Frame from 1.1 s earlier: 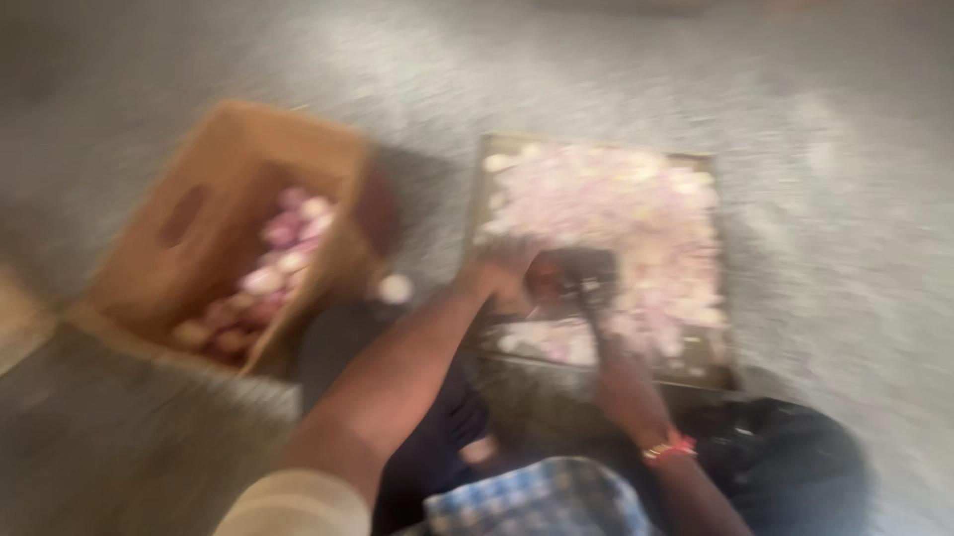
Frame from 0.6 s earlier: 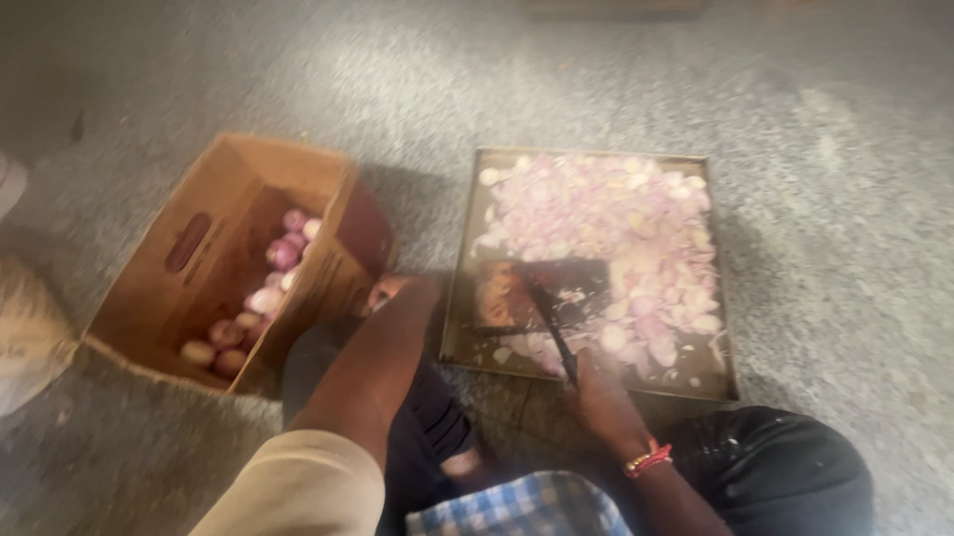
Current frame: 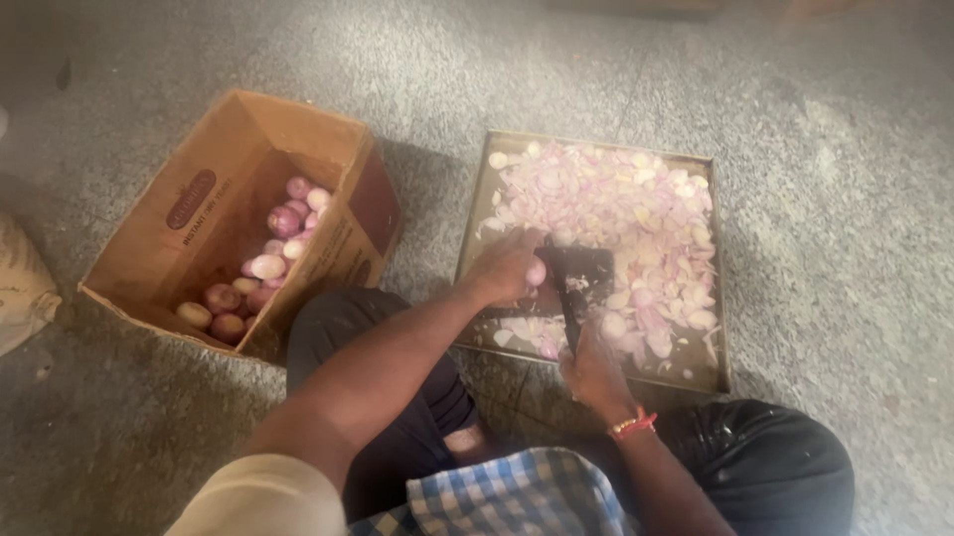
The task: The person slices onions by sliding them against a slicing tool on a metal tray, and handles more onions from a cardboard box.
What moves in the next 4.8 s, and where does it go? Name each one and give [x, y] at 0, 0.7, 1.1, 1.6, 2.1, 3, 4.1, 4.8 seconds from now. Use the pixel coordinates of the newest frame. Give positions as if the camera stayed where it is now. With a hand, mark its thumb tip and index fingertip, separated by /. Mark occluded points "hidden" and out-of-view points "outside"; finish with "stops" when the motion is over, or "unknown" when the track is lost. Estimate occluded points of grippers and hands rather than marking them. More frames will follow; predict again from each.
peeled onion: [534, 271] [538, 269] [541, 268] [542, 264] [539, 267] [546, 269] [556, 255] [559, 257]
dark-bladed knife: [565, 302] [559, 303] [537, 267] [541, 272] [547, 279] [561, 270] [547, 252] [555, 273]
left hand: [531, 287]/[536, 241] [538, 269]/[541, 273] [537, 275]/[537, 276] [533, 269]/[535, 270] [532, 271]/[535, 271] [541, 267]/[539, 254] [545, 263]/[549, 260] [545, 262]/[550, 260]
right hand: [563, 349]/[587, 315] [562, 330]/[573, 302] [554, 316]/[561, 303] [550, 307]/[557, 297] [552, 314]/[561, 298] [568, 327]/[586, 299] [564, 317]/[576, 291] [557, 310]/[567, 294]

